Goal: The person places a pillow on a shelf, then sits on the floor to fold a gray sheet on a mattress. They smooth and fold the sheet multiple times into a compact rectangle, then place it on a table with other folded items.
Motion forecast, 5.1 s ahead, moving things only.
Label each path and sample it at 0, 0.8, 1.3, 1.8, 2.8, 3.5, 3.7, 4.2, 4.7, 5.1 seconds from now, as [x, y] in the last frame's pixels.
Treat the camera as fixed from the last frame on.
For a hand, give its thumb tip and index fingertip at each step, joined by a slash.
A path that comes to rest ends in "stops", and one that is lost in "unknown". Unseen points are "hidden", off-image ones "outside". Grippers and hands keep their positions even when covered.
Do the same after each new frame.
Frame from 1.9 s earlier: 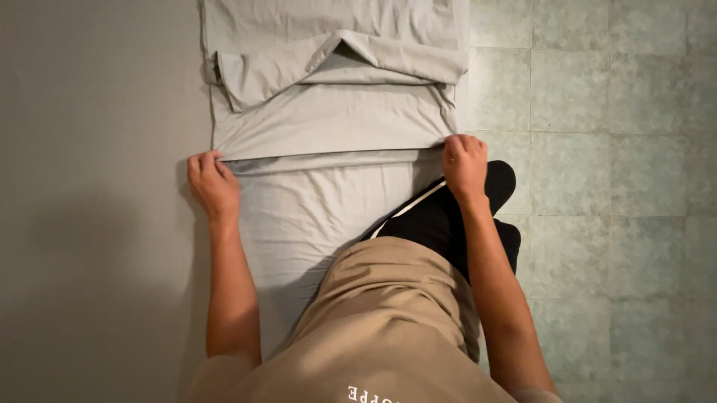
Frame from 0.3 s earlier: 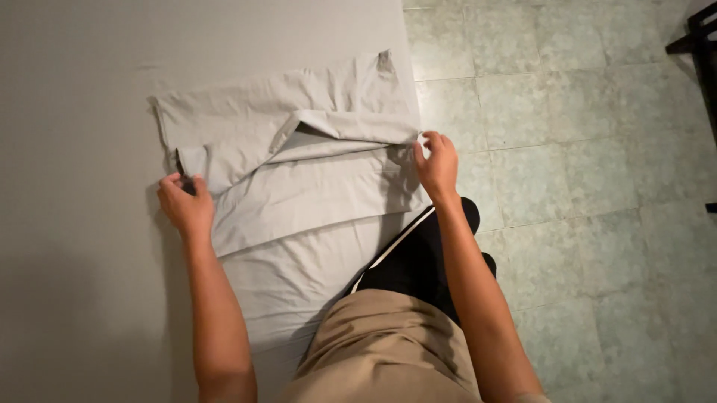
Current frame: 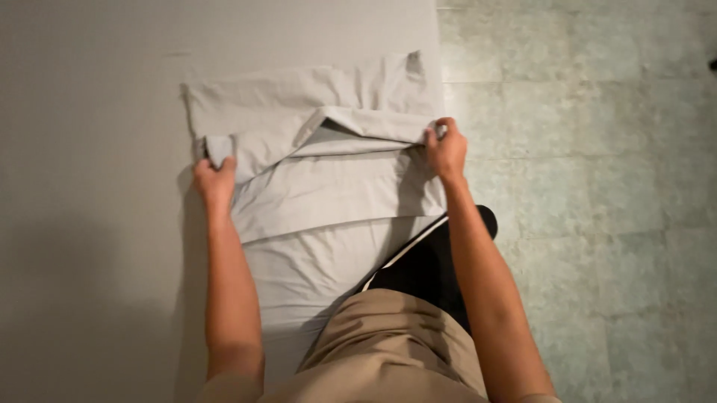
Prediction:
gray sheet: [319, 146] [306, 147] [314, 169] [316, 168] [319, 166] [328, 158] [329, 168] [325, 184] [324, 175] [325, 173]
left hand: [230, 157]/[219, 161] [185, 189]/[171, 189] [190, 219]/[185, 215] [196, 240]/[190, 238] [208, 196]/[192, 200] [208, 127]/[192, 131] [213, 112]/[197, 119] [215, 115]/[198, 112] [211, 107]/[199, 104] [300, 119]/[280, 96]
right hand: [430, 130]/[437, 124] [440, 168]/[437, 160] [452, 202]/[450, 193] [448, 232]/[448, 223] [428, 203]/[437, 211] [439, 151]/[452, 142] [430, 126]/[447, 117] [432, 97]/[440, 100] [440, 87]/[446, 91] [341, 121]/[354, 93]

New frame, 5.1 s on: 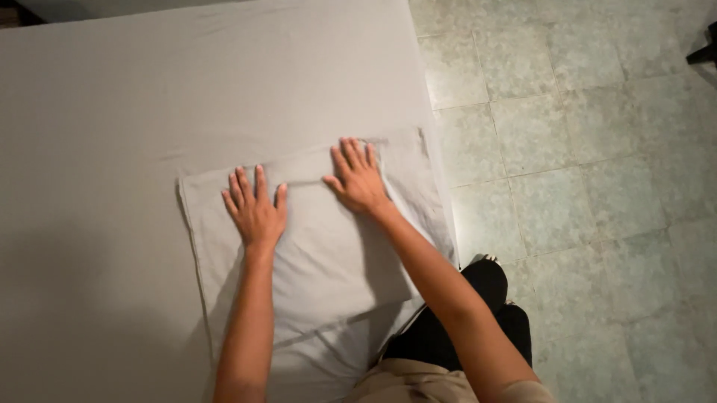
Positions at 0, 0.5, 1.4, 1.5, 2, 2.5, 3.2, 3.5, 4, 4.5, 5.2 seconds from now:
gray sheet: [317, 235] [318, 237] [314, 244] [314, 246] [314, 234] [320, 231] [329, 265] [335, 265] [334, 238] [324, 220] [323, 238]
left hand: [283, 186]/[258, 168] [276, 185]/[252, 169] [261, 275]/[241, 260] [252, 285]/[232, 273] [231, 314]/[195, 318] [222, 307]/[210, 307] [201, 345]/[198, 332] [188, 340]/[192, 329] [165, 284]/[192, 274] [222, 238]/[211, 235] [186, 249]/[191, 258]
right hand: [325, 179]/[333, 148] [377, 154]/[395, 129] [405, 241]/[418, 221] [408, 245]/[421, 225] [422, 249]/[447, 233] [436, 243]/[443, 242] [477, 254]/[481, 246] [511, 240]/[504, 239] [492, 202]/[479, 208] [432, 178]/[438, 170] [443, 167]/[444, 166]

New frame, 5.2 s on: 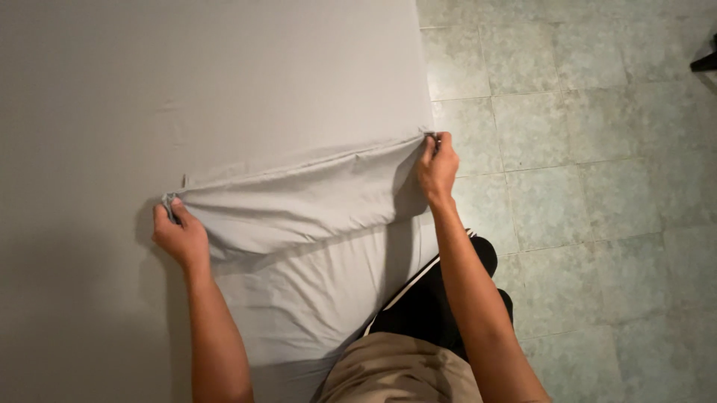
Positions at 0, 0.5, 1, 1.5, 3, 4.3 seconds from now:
left hand: [171, 203]/[176, 213] [189, 196]/[190, 207] [189, 195]/[186, 201] [183, 200]/[183, 208] [194, 239]/[184, 252] [203, 226]/[178, 218]
right hand: [431, 138]/[432, 138] [415, 138]/[420, 145] [417, 136]/[420, 142] [420, 136]/[423, 144] [421, 183]/[439, 182] [418, 196]/[425, 187]

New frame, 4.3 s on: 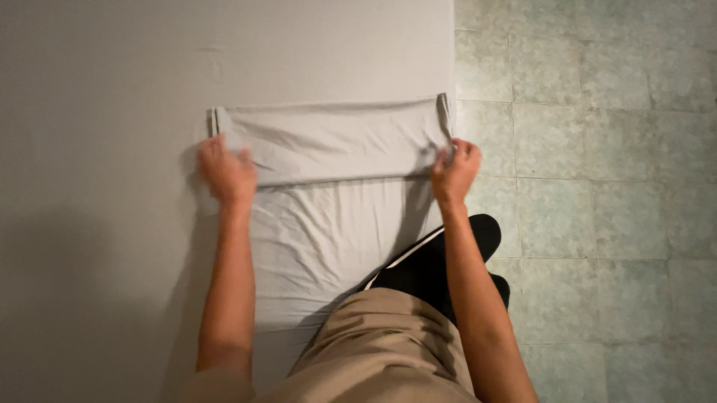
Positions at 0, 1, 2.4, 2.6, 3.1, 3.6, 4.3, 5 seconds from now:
left hand: [245, 150]/[225, 138] [294, 138]/[264, 114] [304, 142]/[277, 115] [303, 143]/[286, 119] [305, 145]/[288, 119] [306, 145]/[288, 120] [299, 142]/[282, 118] [374, 149]/[364, 124]
right hand: [444, 152]/[452, 142] [399, 119]/[426, 99] [405, 121]/[423, 100] [405, 120]/[422, 101] [322, 143]/[334, 115] [407, 129]/[428, 108] [400, 164]/[414, 147] [401, 165]/[413, 148]

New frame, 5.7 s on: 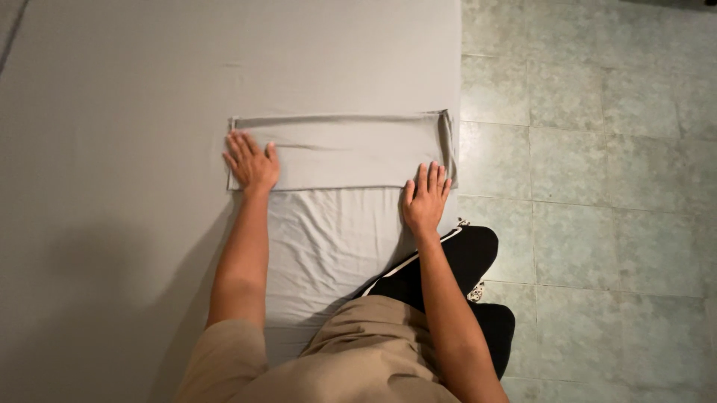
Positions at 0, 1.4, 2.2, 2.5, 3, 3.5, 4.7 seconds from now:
gray sheet: [342, 152] [343, 157] [349, 169] [343, 167] [344, 168] [342, 160] [405, 157]
left hand: [272, 144]/[244, 133] [245, 152]/[241, 163] [259, 165]/[241, 164] [249, 167]/[239, 174] [244, 169]/[239, 172] [252, 161]/[232, 159] [400, 155]/[394, 133]
right hand: [409, 180]/[422, 164] [436, 148]/[448, 155] [460, 154]/[465, 159] [417, 146]/[422, 129] [429, 147]/[456, 135] [389, 162]/[408, 141] [460, 164]/[458, 166]

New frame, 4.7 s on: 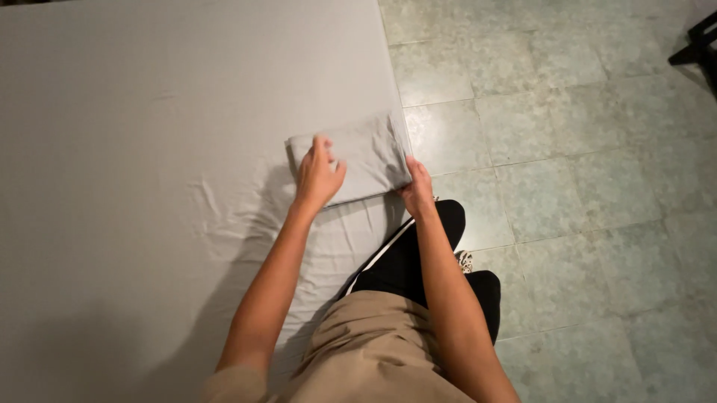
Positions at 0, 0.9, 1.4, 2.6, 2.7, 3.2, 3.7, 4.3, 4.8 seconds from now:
gray sheet: [351, 162] [354, 161] [347, 158] [351, 165] [351, 170] [355, 190] [381, 214] [442, 246] [411, 216]
left hand: [342, 163]/[330, 143] [325, 202]/[321, 175] [338, 188]/[318, 161] [335, 162]/[309, 142] [330, 174]/[297, 160] [324, 186]/[316, 185] [346, 204]/[343, 199] [408, 215]/[422, 217] [355, 219]/[357, 210]
right hand: [408, 155]/[407, 156] [397, 150]/[414, 149] [388, 140]/[396, 124] [394, 169]/[413, 157] [404, 178]/[418, 168] [415, 200]/[418, 204] [443, 221]/[437, 214] [487, 280]/[500, 272] [485, 210]/[488, 200]

